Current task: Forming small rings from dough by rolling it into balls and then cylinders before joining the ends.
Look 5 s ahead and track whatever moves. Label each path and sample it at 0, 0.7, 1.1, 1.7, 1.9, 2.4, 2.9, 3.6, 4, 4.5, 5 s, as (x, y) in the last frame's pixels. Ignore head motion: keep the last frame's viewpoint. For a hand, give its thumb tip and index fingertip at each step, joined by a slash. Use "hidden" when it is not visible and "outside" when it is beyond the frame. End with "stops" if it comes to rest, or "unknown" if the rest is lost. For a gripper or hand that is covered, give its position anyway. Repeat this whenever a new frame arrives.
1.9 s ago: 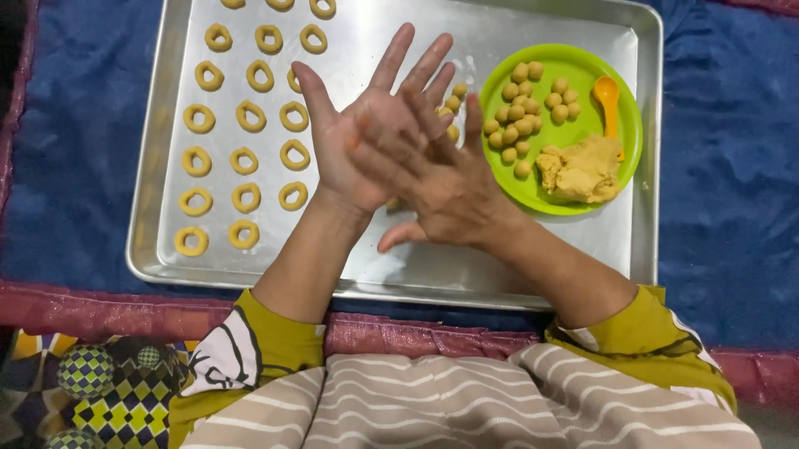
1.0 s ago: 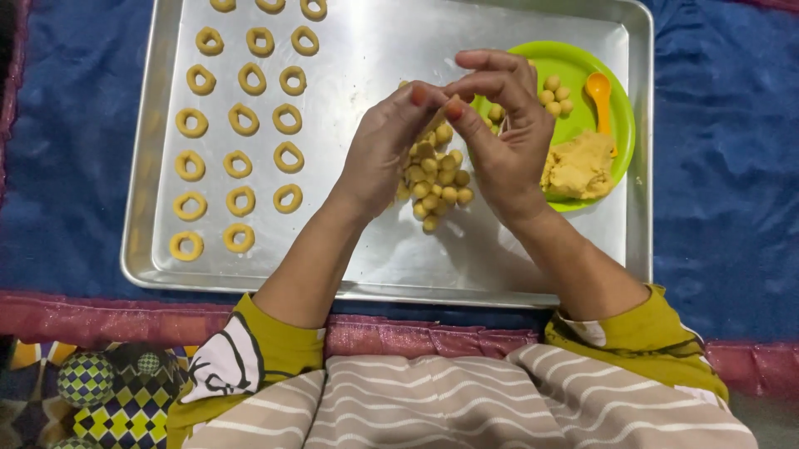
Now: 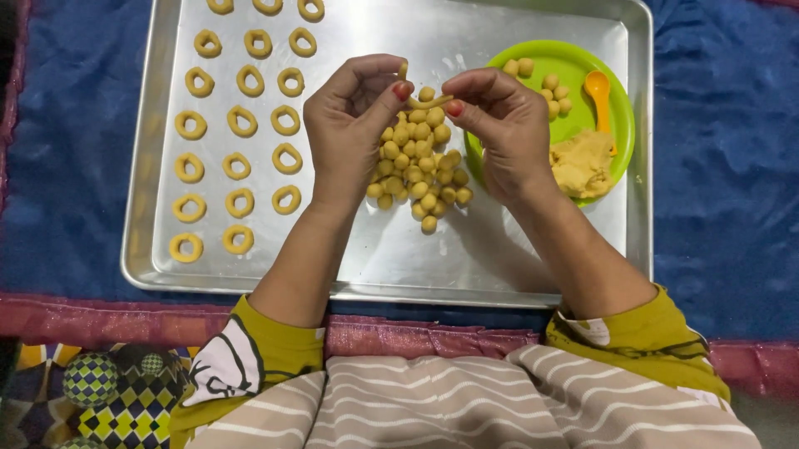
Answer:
small yellow dough piece: (421, 102) (408, 120) (403, 121) (327, 219) (292, 236) hidden hidden (262, 236) (271, 234) (278, 235) (262, 237)
left hand: (408, 89)/(400, 65) (423, 116)/(434, 99) (425, 113)/(423, 88) (298, 171)/(284, 153) (276, 186)/(265, 169) (314, 186)/(298, 166) (296, 155)/(283, 128) (303, 217)/(301, 204) (278, 257)/(284, 247) (287, 260)/(286, 251) (279, 207)/(265, 193)
right hand: (446, 111)/(451, 88) (444, 108)/(447, 95) (439, 112)/(443, 98) (346, 212)/(338, 206) (314, 228)/(304, 221) (329, 219)/(330, 223) (379, 176)/(376, 168) (308, 231)/(309, 226) (287, 234)/(305, 236) (294, 241)/(305, 239) (366, 177)/(368, 178)

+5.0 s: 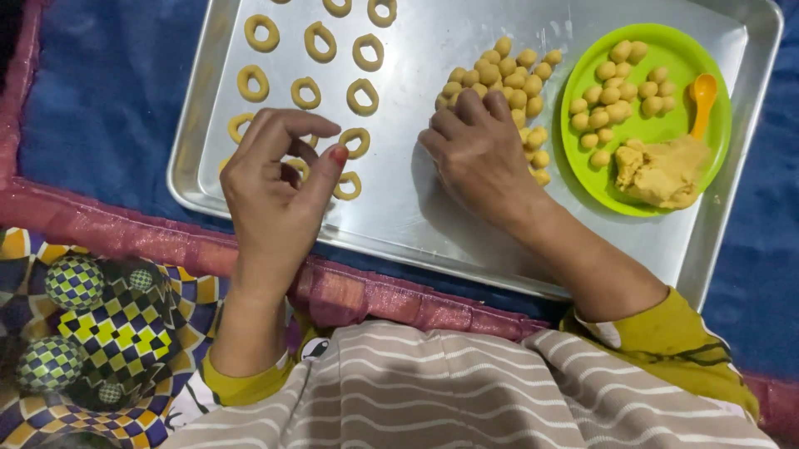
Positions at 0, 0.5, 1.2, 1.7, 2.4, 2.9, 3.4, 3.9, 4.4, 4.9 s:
small yellow dough piece: hidden (441, 147) (430, 153) (430, 152) (430, 152) (437, 125) (448, 90) (450, 107) hidden hidden
left hand: (345, 155)/(335, 136) (343, 131)/(346, 115) (318, 186)/(313, 181) (319, 186)/(308, 189) (320, 182)/(331, 173) (418, 48)/(510, 30) (368, 16)/outside (381, 23)/outside (367, 24)/outside (367, 22)/outside
right hand: (433, 137)/(435, 139) (442, 144)/(453, 138) (425, 154)/(433, 146) (427, 148)/(436, 144) (427, 147)/(435, 147) (431, 156)/(436, 135) (419, 221)/(445, 90) (446, 173)/(472, 53) (418, 228)/(415, 107) (428, 200)/(453, 56)

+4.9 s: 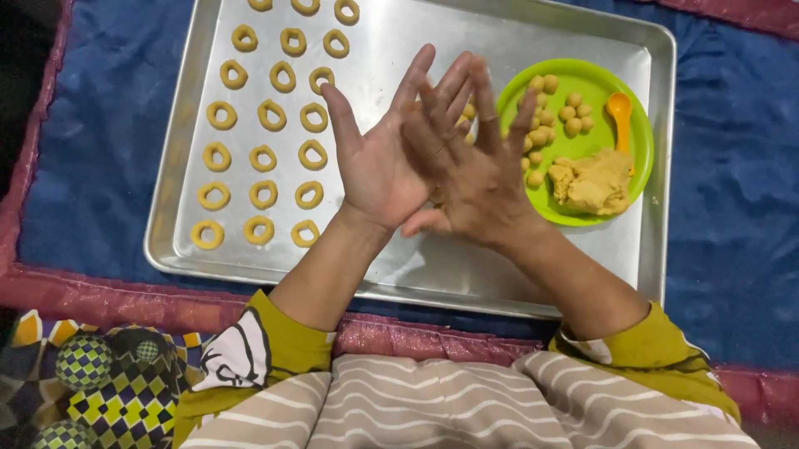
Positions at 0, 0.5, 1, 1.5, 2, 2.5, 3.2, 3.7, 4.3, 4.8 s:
small yellow dough piece: hidden hidden (392, 157) (413, 152) (416, 156) (419, 159) (417, 165) (408, 166) (397, 167) (405, 158)
right hand: (394, 234)/(397, 110) (412, 268)/(379, 156) (388, 248)/(386, 139) (398, 222)/(403, 106) (390, 256)/(384, 144) (407, 208)/(427, 86) (404, 209)/(424, 87) (386, 289)/(364, 181) (389, 253)/(384, 140) (393, 232)/(393, 119)

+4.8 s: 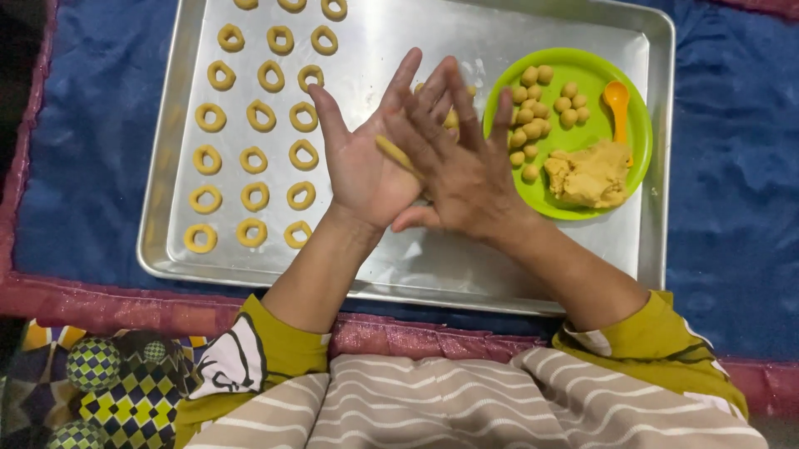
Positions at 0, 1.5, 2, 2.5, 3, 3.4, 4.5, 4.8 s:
small yellow dough piece: (397, 155) hidden (409, 163) (458, 120) (430, 121) (442, 121) (427, 138) (425, 129)
left hand: (310, 91)/(420, 53) (313, 85)/(425, 48) (318, 87)/(440, 51) (452, 127)/(460, 136) (430, 101)/(427, 85) (430, 107)/(423, 86) (441, 127)/(457, 110) (435, 121)/(442, 99)
right hand: (387, 229)/(383, 115) (379, 270)/(351, 171) (429, 200)/(422, 85) (458, 123)/(463, 115) (428, 151)/(442, 115) (466, 120)/(463, 102) (442, 123)/(450, 109) (443, 118)/(453, 108)

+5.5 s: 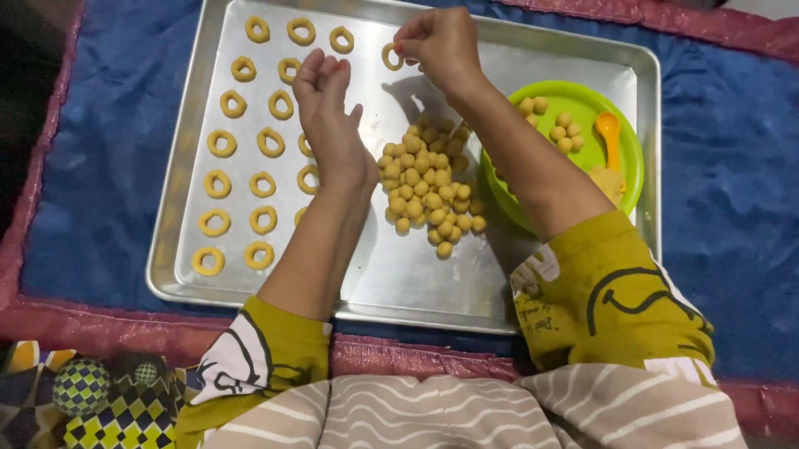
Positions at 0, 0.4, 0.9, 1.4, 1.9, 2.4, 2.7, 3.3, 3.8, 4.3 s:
small yellow dough piece: (393, 56) (383, 39) (400, 44) stops
small yellow dough piece: hidden hidden hidden (449, 109) (440, 122) (429, 137) (438, 133) hidden hidden hidden
left hand: (340, 73)/(325, 50) (359, 77)/(347, 60) (363, 80)/(355, 57) (369, 78)/(387, 59) (348, 85)/(437, 49) (339, 81)/(445, 39) (346, 79)/(450, 44) (351, 85)/(447, 53) (353, 84)/(452, 57) (351, 82)/(462, 52)
right hand: (397, 49)/(397, 43) (394, 32)/(392, 27) (434, 62)/(421, 58) (450, 115)/(454, 107) (408, 271)/(399, 162) (406, 229)/(433, 114) (412, 214)/(448, 101) (400, 249)/(404, 145) (396, 276)/(398, 168) (404, 241)/(416, 127)

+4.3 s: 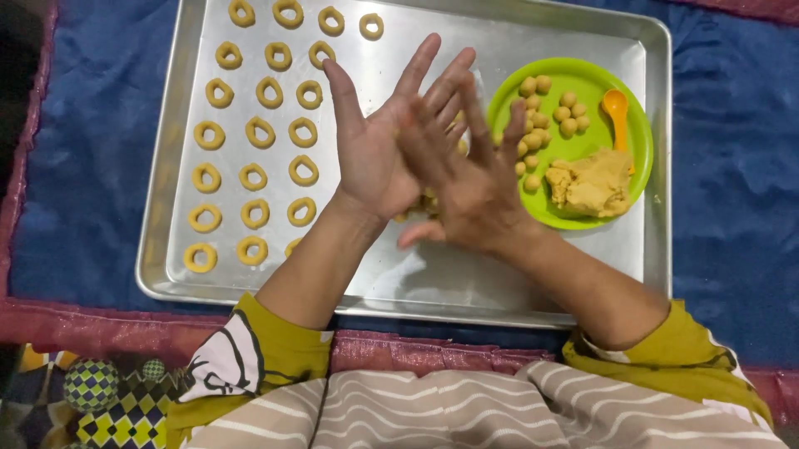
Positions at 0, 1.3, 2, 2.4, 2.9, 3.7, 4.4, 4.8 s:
small yellow dough piece: hidden (411, 137) (411, 143) (412, 147) (395, 145) (397, 143) (398, 142) (421, 155)
right hand: (390, 239)/(396, 119) (388, 216)/(407, 102) (387, 266)/(366, 162) (396, 218)/(408, 95) (393, 244)/(393, 125) (375, 270)/(364, 163) (393, 235)/(390, 120) (410, 212)/(425, 87)

